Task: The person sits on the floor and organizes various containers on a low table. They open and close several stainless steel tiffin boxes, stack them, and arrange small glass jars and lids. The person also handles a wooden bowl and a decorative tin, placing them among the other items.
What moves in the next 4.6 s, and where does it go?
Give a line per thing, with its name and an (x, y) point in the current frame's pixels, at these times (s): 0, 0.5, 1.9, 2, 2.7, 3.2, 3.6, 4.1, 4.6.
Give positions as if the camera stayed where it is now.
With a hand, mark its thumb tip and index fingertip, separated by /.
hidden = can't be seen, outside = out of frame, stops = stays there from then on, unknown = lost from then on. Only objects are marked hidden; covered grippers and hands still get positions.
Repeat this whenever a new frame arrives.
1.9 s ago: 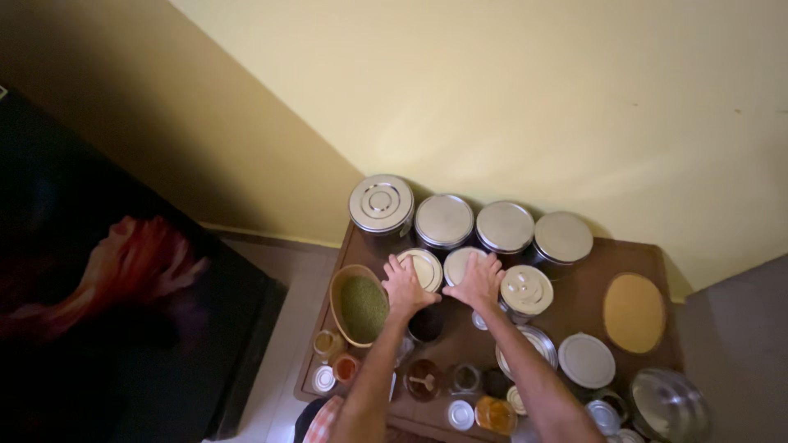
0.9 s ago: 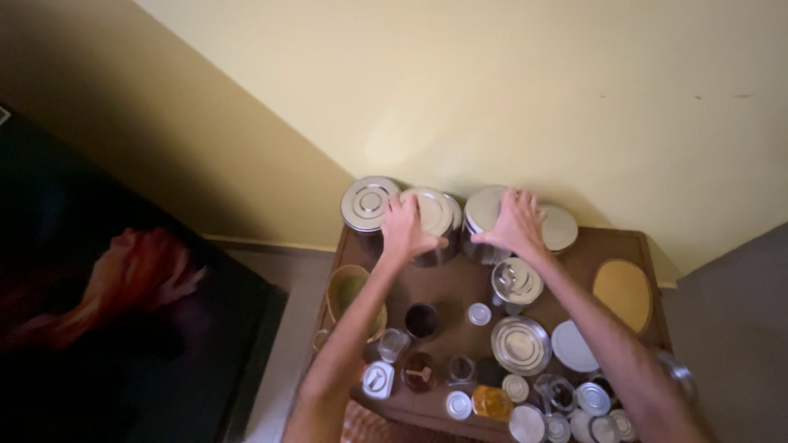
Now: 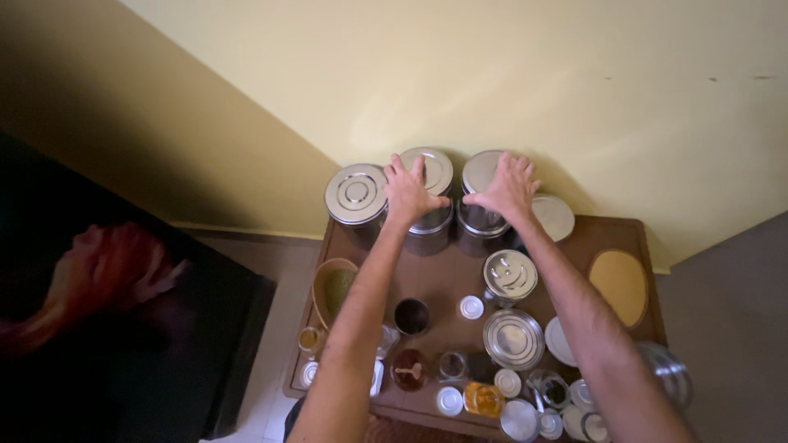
smaller steel canister with shiny lid: (508, 278) (508, 278) (550, 234) (552, 221) (556, 201) (558, 218) stops
left hand: (446, 205)/(419, 154) (441, 209)/(421, 160) (408, 229)/(409, 187) (409, 230)/(411, 188) (412, 217)/(416, 184) (455, 339)/(448, 320) (445, 416)/(442, 392) (447, 425)/(441, 403) (435, 426)/(428, 407)
right hand: (466, 202)/(509, 151) (462, 207)/(502, 152) (533, 256)/(573, 216) (534, 241)/(571, 197) (531, 238)/(572, 191) (515, 372)/(542, 349) (487, 435)/(505, 414) (484, 442)/(497, 424) outside/(504, 428)

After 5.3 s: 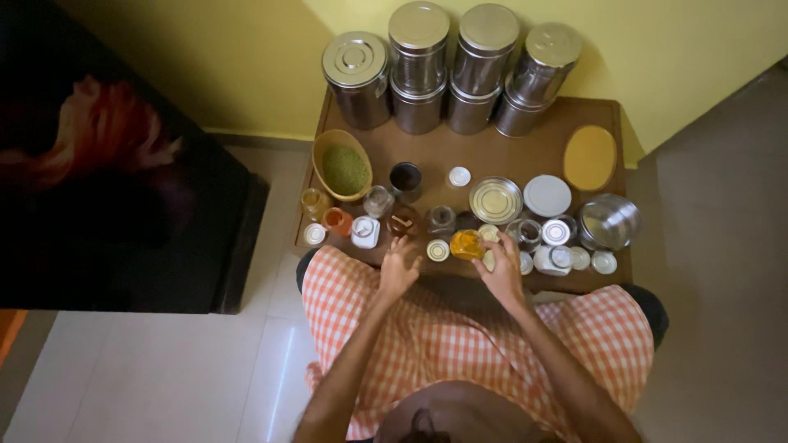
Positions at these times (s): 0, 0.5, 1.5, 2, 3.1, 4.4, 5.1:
glass jar of yellow powder: (465, 244) (468, 246) (463, 235) (464, 211) (464, 181) stops
clear glass jar: (524, 233) (524, 233) (524, 233) (524, 233) (524, 233) (501, 202) (503, 191)
left hand: (419, 259)/(414, 245) (425, 254)/(423, 244) (409, 250)/(400, 234) (411, 249)/(404, 232) (410, 246)/(409, 232) stops
right hand: (475, 261)/(484, 246) (469, 248)/(478, 232) (457, 246)/(469, 220) (458, 222)/(473, 196) (430, 216)/(450, 191) (504, 216)/(511, 204) (514, 202)/(511, 194)

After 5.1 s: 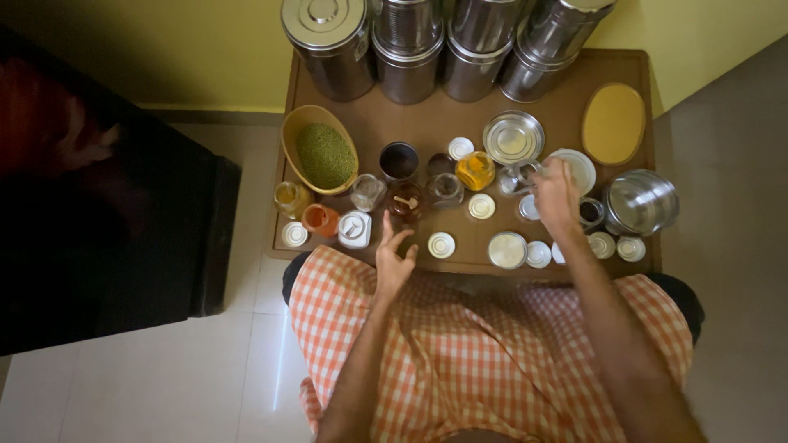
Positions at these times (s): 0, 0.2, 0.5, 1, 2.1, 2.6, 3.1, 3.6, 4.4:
glass jar of dark spice: (590, 213) (590, 213) (590, 213) (580, 210) (478, 233) (478, 219) stops
small cream jar lid: (481, 207) (481, 207) (481, 207) (481, 207) (481, 207) (492, 195) stops
right hand: (534, 190)/(530, 180) (537, 189)/(530, 183) (541, 188)/(547, 168) (566, 220)/(584, 192) (470, 244)/(475, 213) (469, 232)/(478, 199) (519, 182)/(525, 176) (526, 180)/(534, 175) (512, 201)/(517, 191)

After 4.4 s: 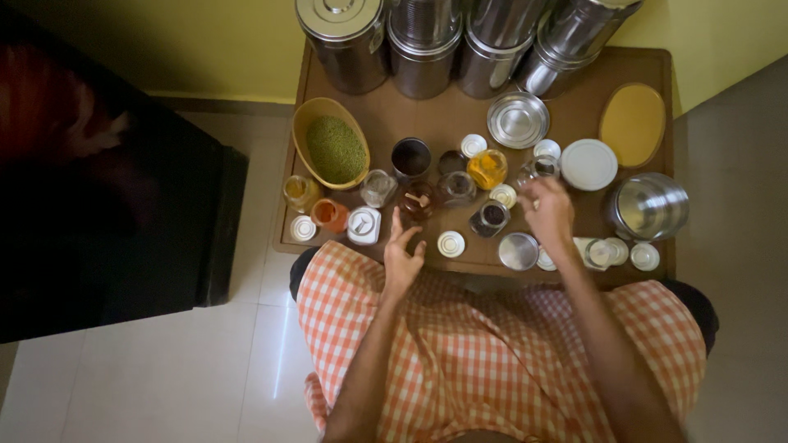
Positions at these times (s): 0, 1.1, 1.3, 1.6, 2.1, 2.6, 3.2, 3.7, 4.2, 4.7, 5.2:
round steel tin lid: (518, 251) (431, 246) (422, 240) (423, 187) (388, 161) (393, 161) (398, 160) (398, 156) (435, 141) (421, 125) (415, 110)
small steel tin: (411, 160) (411, 160) (411, 160) (411, 160) (411, 160) (411, 160) (411, 160) (401, 168) (423, 150) (423, 142) (413, 125)
left hand: (423, 245)/(420, 230) (418, 229)/(441, 238) (417, 233)/(428, 230) (401, 224)/(416, 228) (387, 221)/(400, 226) (388, 224)/(401, 226) (390, 225)/(399, 227) (390, 227)/(400, 227) (394, 226)/(400, 223) (400, 227)/(399, 216) (400, 227)/(401, 216)
right hand: (521, 201)/(527, 191) (438, 248)/(445, 240) (419, 263)/(430, 252) (415, 205)/(436, 166) (391, 185)/(390, 140) (394, 186)/(395, 145) (394, 185)/(395, 137) (406, 188)/(395, 135) (425, 169)/(440, 120) (437, 155)/(434, 130) (430, 158)/(435, 113)

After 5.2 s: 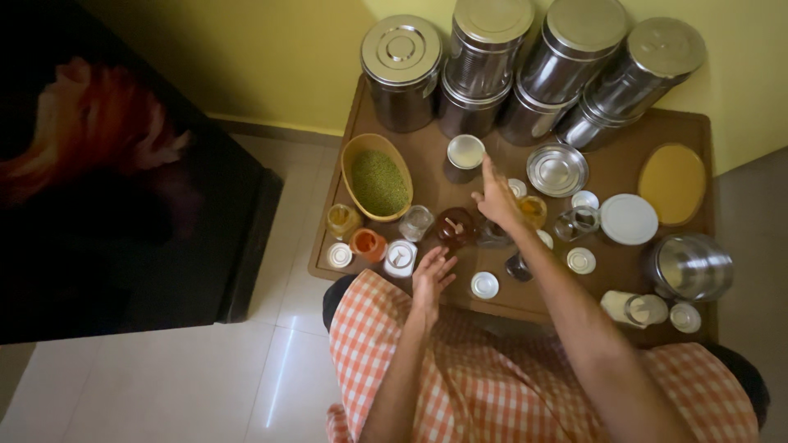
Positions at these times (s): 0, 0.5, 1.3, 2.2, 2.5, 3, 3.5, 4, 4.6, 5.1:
round white lid: (628, 219) (628, 219) (628, 219) (623, 196) stops
round steel tiffin box: (691, 267) (691, 267) (691, 267) (691, 267) (691, 267) (691, 267) (682, 261) (693, 238) (497, 223) (471, 230)
left hand: (439, 258)/(438, 247) (449, 262)/(446, 246) (448, 264)/(444, 247) (447, 265)/(443, 250) (446, 266)/(442, 252) (452, 266)/(447, 251) (448, 265)/(444, 248) (450, 266)/(447, 251) (457, 258)/(463, 244) (452, 256)/(455, 245)
right hand: (473, 194)/(482, 152) (510, 213)/(512, 196) (587, 245)/(605, 230) (601, 235)/(615, 210) (606, 237)/(620, 216) (558, 262)/(568, 249) (627, 264)/(660, 248) (648, 265)/(646, 253) (512, 272)/(500, 257) (550, 212)/(556, 204)

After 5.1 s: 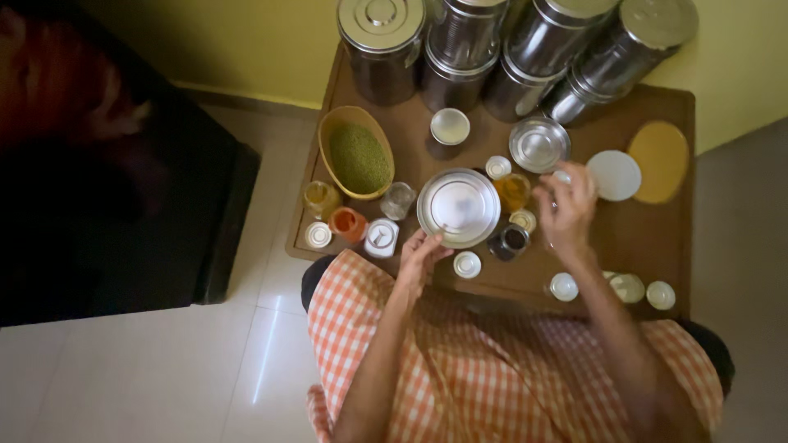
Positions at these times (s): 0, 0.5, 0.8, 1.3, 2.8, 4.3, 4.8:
round steel tiffin box: (458, 208) (464, 210) (468, 212) (462, 216) (525, 275) (591, 309) (549, 293)
steel tiffin lid: (539, 144) (541, 144) (544, 154) (552, 188) (548, 254) (573, 260) (561, 285)
left hand: (438, 235)/(442, 224) (443, 240)/(444, 226) (447, 241)/(448, 227) (439, 242)/(442, 231) (530, 282)/(495, 237) (535, 332)/(539, 246) (524, 289)/(525, 245)
right hand: (538, 190)/(545, 181) (540, 185)/(529, 176) (542, 164)/(542, 155) (596, 187)/(588, 179) (557, 263)/(568, 215) (584, 324)/(594, 240) (599, 253)/(579, 239)

